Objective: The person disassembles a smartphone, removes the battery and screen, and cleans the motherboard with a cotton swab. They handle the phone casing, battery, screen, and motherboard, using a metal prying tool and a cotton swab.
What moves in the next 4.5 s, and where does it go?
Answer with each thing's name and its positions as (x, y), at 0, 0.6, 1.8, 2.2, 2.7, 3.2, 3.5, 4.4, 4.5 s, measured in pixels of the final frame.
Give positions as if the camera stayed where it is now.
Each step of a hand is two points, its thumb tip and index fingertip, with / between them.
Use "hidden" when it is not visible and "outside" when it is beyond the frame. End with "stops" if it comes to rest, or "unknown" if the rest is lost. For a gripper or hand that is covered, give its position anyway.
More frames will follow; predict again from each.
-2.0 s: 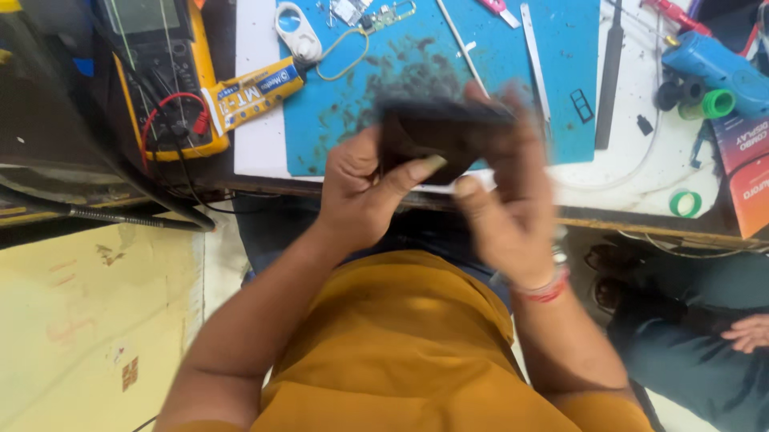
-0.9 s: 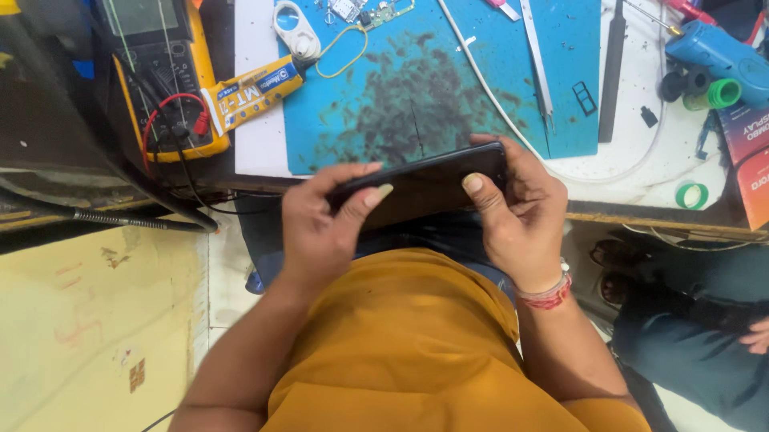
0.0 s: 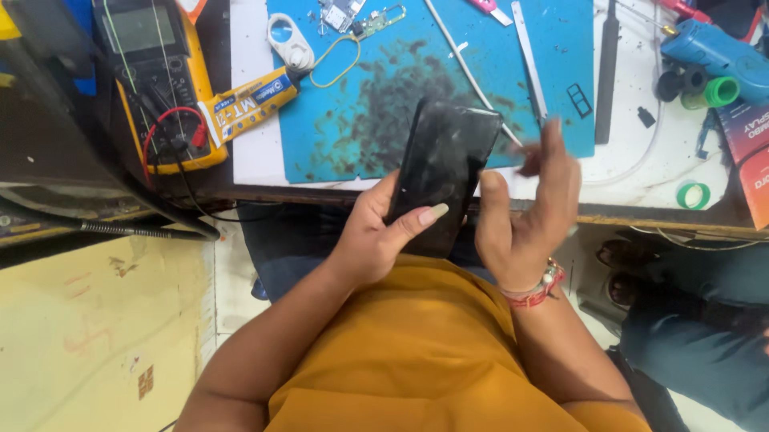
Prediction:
black smartphone: (442, 174) (429, 169) (437, 186) (439, 189) (438, 193) (444, 167) (489, 174) (526, 176) (526, 178)
left hand: (430, 211)/(439, 171) (427, 206)/(432, 167) (413, 217)/(424, 181) (411, 216)/(423, 184) (413, 221)/(427, 188) (424, 194)/(425, 171) (468, 215)/(467, 155) (483, 241)/(484, 181) (481, 239)/(481, 179)
right hand: (491, 171)/(544, 123) (584, 116)/(595, 98) (497, 161)/(513, 148) (510, 144)/(526, 135) (507, 159)/(502, 157) (493, 185)/(534, 125) (492, 215)/(490, 172) (503, 224)/(531, 173) (502, 224)/(530, 177)

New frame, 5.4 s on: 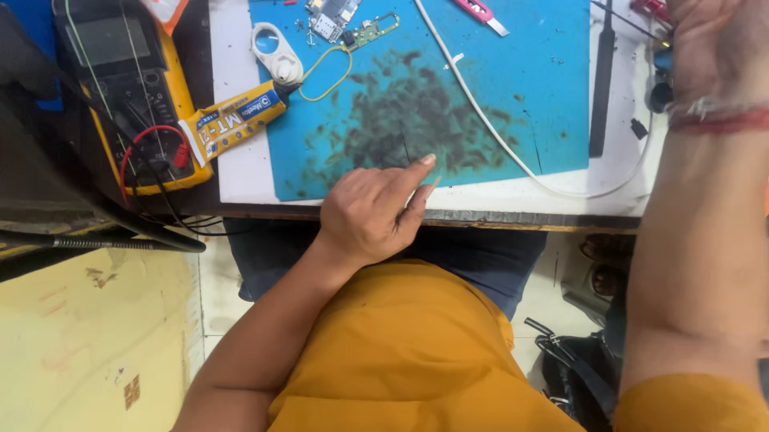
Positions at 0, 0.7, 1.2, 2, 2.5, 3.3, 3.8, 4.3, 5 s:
phone motherboard: (333, 17) (333, 17) (333, 17) (376, 104) (401, 156) (402, 144) (404, 135) (403, 138) (400, 128)
pink utility knife: (476, 11) (476, 11) (476, 11) (476, 11) (476, 11) (476, 11) (521, 12) hidden hidden
left hand: (425, 184)/(431, 155) (424, 191)/(431, 158) (428, 195)/(437, 162) (427, 196)/(431, 169) (416, 197)/(403, 115) (425, 184)/(404, 114) (426, 177)/(404, 106) (424, 172)/(401, 104) (422, 166)/(404, 124)

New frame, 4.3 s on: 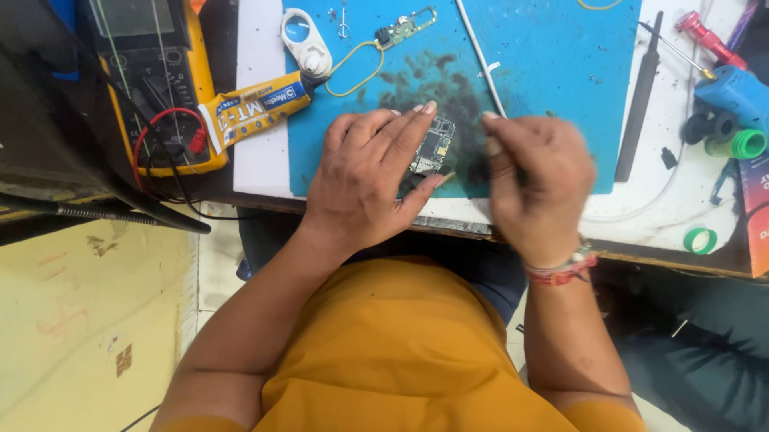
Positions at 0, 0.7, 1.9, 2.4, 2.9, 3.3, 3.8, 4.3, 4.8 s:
left hand: (438, 175)/(428, 103) (437, 168)/(426, 123) stops
right hand: (498, 135)/(494, 116) (472, 137)/(467, 121) (471, 138)/(467, 122) (473, 138)/(468, 124) (471, 138)/(469, 129) stops

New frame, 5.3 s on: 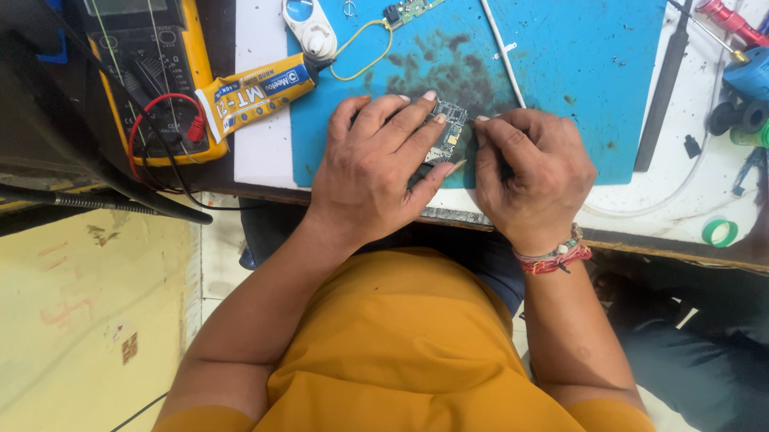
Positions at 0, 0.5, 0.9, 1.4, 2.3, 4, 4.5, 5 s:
left hand: (449, 166)/(439, 122) (441, 166)/(444, 122) (422, 170)/(452, 112) (428, 167)/(440, 105) (419, 163)/(439, 113) (422, 156)/(429, 114) (420, 158)/(430, 131) (417, 161)/(427, 132)
right hand: (486, 136)/(484, 129) (501, 129)/(500, 118) (528, 139)/(536, 122) outside (530, 174)/(550, 196) (767, 143)/outside (510, 185)/(496, 157) (490, 190)/(485, 160)

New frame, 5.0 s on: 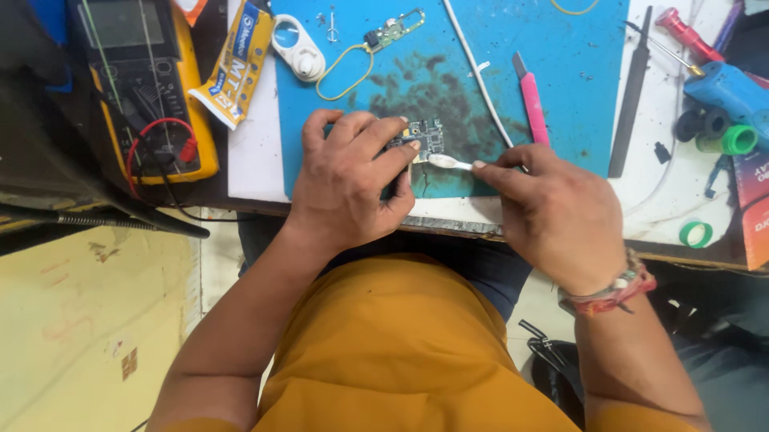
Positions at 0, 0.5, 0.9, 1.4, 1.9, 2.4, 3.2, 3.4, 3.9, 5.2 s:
white toothbrush: (469, 167) (457, 165) (464, 164) (459, 150) (460, 150) (469, 156) (448, 134) (451, 131) (463, 134) (448, 150)
right hand: (478, 201)/(470, 172) (489, 196)/(457, 174) (495, 199)/(471, 169) (486, 192)/(468, 157) (483, 184)/(461, 149) (492, 192)/(471, 159) (501, 157)/(463, 138) (498, 154)/(461, 137) (501, 160)/(466, 140) (478, 180)/(451, 143)

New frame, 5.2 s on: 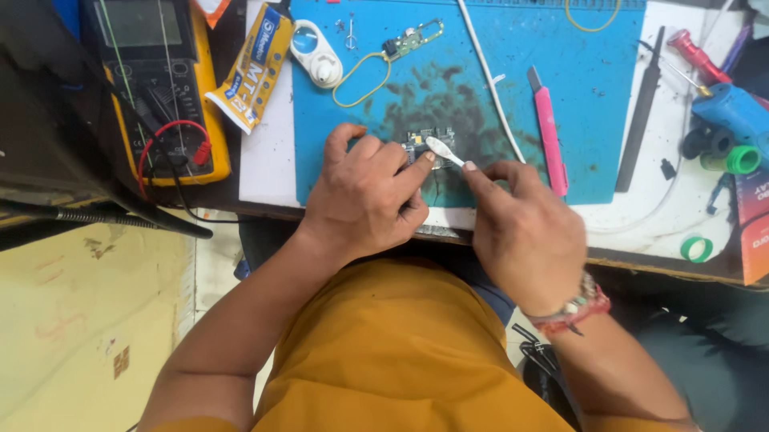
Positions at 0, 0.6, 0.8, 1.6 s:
white toothbrush: (460, 163) (443, 133) (463, 164) (465, 139)
right hand: (487, 193)/(464, 157) (472, 180)/(455, 142) (477, 199)/(465, 161) (489, 179)/(475, 148)

